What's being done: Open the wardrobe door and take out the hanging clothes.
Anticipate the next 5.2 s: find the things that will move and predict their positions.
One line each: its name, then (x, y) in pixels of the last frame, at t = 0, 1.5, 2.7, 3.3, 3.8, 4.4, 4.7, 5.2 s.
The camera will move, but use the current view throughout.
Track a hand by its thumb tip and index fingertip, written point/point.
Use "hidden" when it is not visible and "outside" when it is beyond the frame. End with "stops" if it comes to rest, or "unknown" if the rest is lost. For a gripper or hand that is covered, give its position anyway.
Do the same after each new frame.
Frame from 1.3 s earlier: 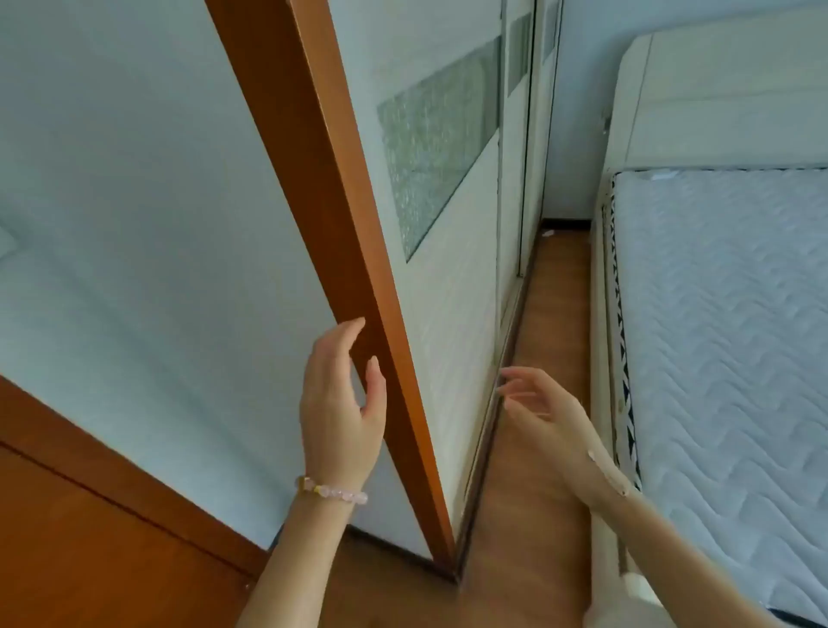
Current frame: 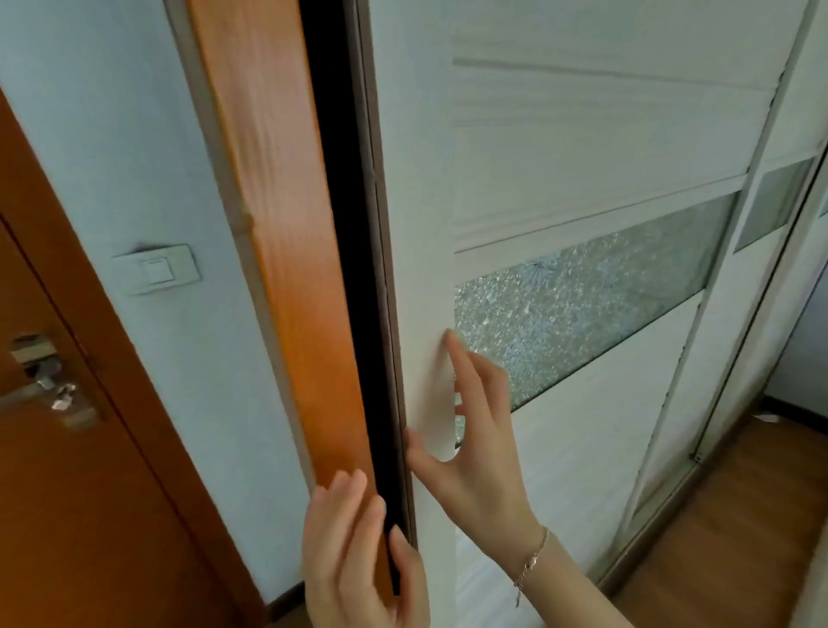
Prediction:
white sliding wardrobe door: (582, 311) (747, 215) outside outside outside hidden hidden hidden
grey cat T-shirt on a blue hanger: hidden (596, 201) (596, 201) (530, 184) (560, 158) (539, 288) (546, 378) (568, 491)
black trousers on a purple hanger: hidden hidden (608, 132) (461, 172) (453, 147) (500, 295) (563, 424) outside
left hand: (410, 521)/(388, 484) (696, 314)/(666, 299) (678, 142)/(683, 122) (459, 54)/(440, 48) (430, 10)/(439, 5) (503, 230)/(468, 187) (608, 359)/(548, 359) outside
right hand: (401, 432)/(448, 330) (677, 282)/(703, 227) (633, 94)/(634, 63) (551, 91)/(559, 76) (567, 38)/(580, 32) (563, 219)/(537, 204) (581, 330)/(581, 313) (630, 445)/(631, 461)

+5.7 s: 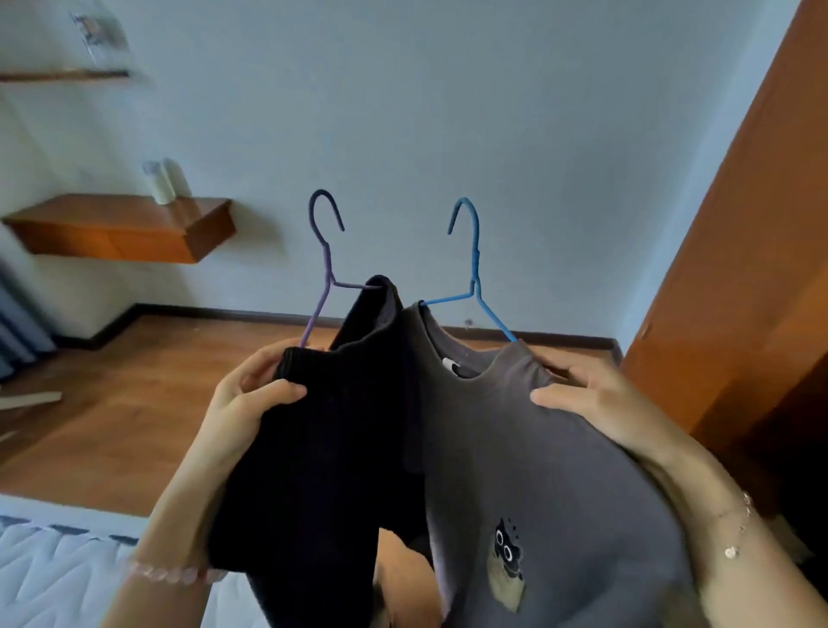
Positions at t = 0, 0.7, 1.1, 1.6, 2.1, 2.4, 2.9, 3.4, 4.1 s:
grey cat T-shirt on a blue hanger: (537, 499) (388, 315) (323, 275) (201, 290) (67, 293) outside outside outside outside
black trousers on a purple hanger: (323, 473) (273, 350) (254, 327) (165, 334) (51, 305) outside outside outside outside
left hand: (304, 392)/(316, 345) (253, 290)/(250, 266) (221, 284)/(215, 276) (135, 313)/(127, 298) outside outside outside outside outside
right hand: (524, 392)/(494, 369) (368, 244)/(350, 233) (297, 221)/(283, 208) (166, 233)/(150, 233) outside outside outside outside outside

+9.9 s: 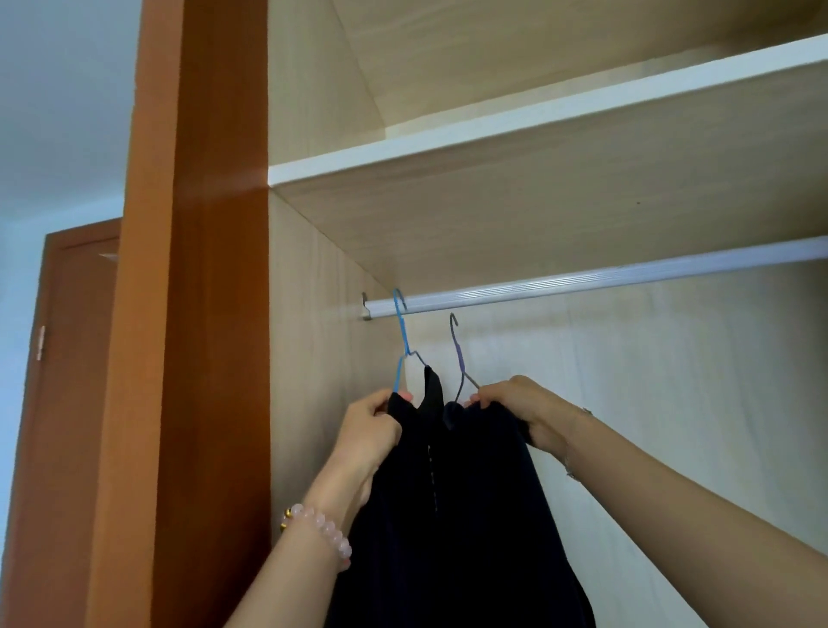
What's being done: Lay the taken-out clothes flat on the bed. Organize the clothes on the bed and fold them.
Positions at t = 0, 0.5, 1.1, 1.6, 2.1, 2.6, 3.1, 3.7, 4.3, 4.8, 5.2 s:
black Li-Ning T-shirt on a blue hanger: (395, 531) outside hidden hidden hidden hidden hidden hidden hidden hidden hidden
navy shorts on a purple hanger: (505, 524) outside hidden hidden hidden hidden hidden hidden hidden hidden hidden
left hand: (395, 428)/(418, 394) outside unknown
right hand: (479, 405)/(470, 405) outside unknown

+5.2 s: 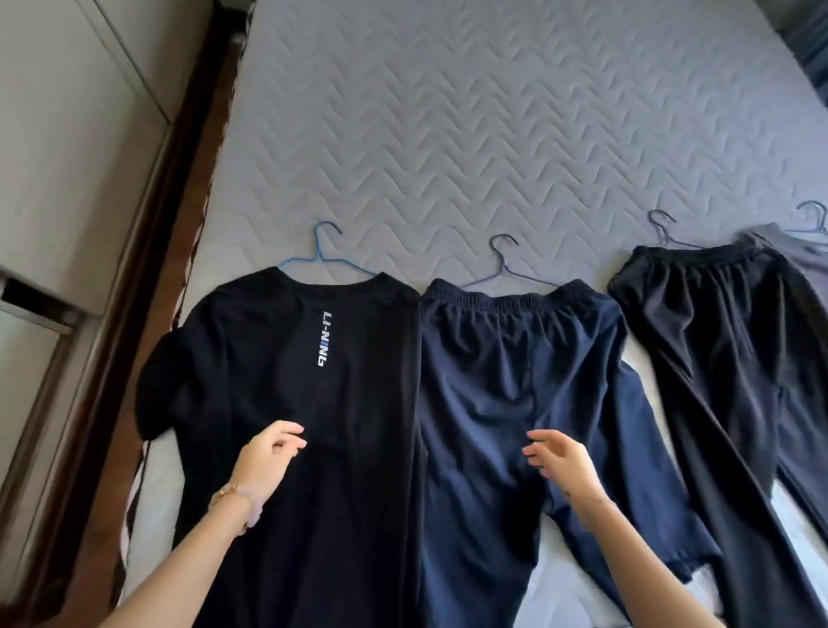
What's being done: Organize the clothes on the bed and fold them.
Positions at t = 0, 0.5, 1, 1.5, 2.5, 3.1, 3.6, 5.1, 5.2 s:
navy shorts on a purple hanger: (530, 414) (530, 414) (530, 414) (526, 437) (560, 453) (552, 447) (559, 447) (548, 433) (544, 434)
left hand: (296, 450)/(310, 442) (411, 622)/(425, 615) (574, 578)/(561, 567) (602, 553)/(583, 553) (627, 612)/(629, 618) outside (425, 613)/(410, 588) (472, 569)/(470, 540) (448, 588)/(434, 558)
right hand: (541, 461)/(527, 451) (616, 599)/(605, 584) (660, 524)/(675, 491) (664, 523)/(658, 519) (757, 590)/(772, 595) (801, 586)/(802, 596) (530, 597)/(527, 583) (603, 570)/(582, 568) (589, 578)/(569, 580)

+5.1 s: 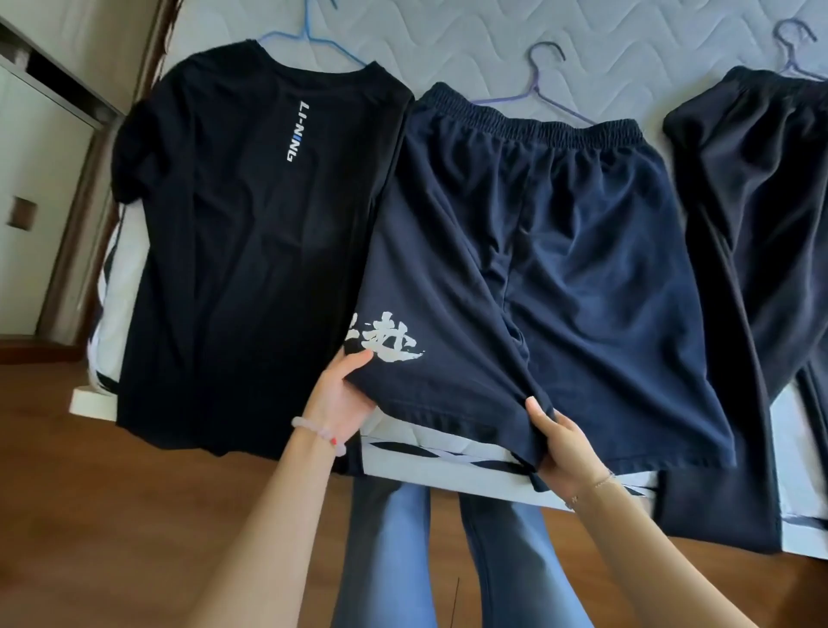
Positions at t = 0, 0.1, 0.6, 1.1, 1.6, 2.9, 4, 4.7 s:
black Li-Ning T-shirt on a blue hanger: (252, 253) (252, 253) (252, 253) (252, 253) (252, 253) (240, 280) (297, 288) (280, 274)
navy shorts on a purple hanger: (530, 285) (525, 285) (520, 294) (512, 291) stops
left hand: (376, 354)/(389, 337) (350, 364)/(348, 342) (283, 378)/(281, 388) (233, 420)/(241, 407) (153, 402)/(123, 394) (55, 394)/(62, 396) (121, 169)/(155, 192) (109, 155)/(102, 129)
right hand: (524, 398)/(506, 395) (505, 401)/(491, 404) (442, 451)/(444, 441) (480, 408)/(484, 400) (342, 451)/(370, 438) (387, 464)/(383, 468) (277, 275)/(285, 256) (353, 199)/(373, 184)

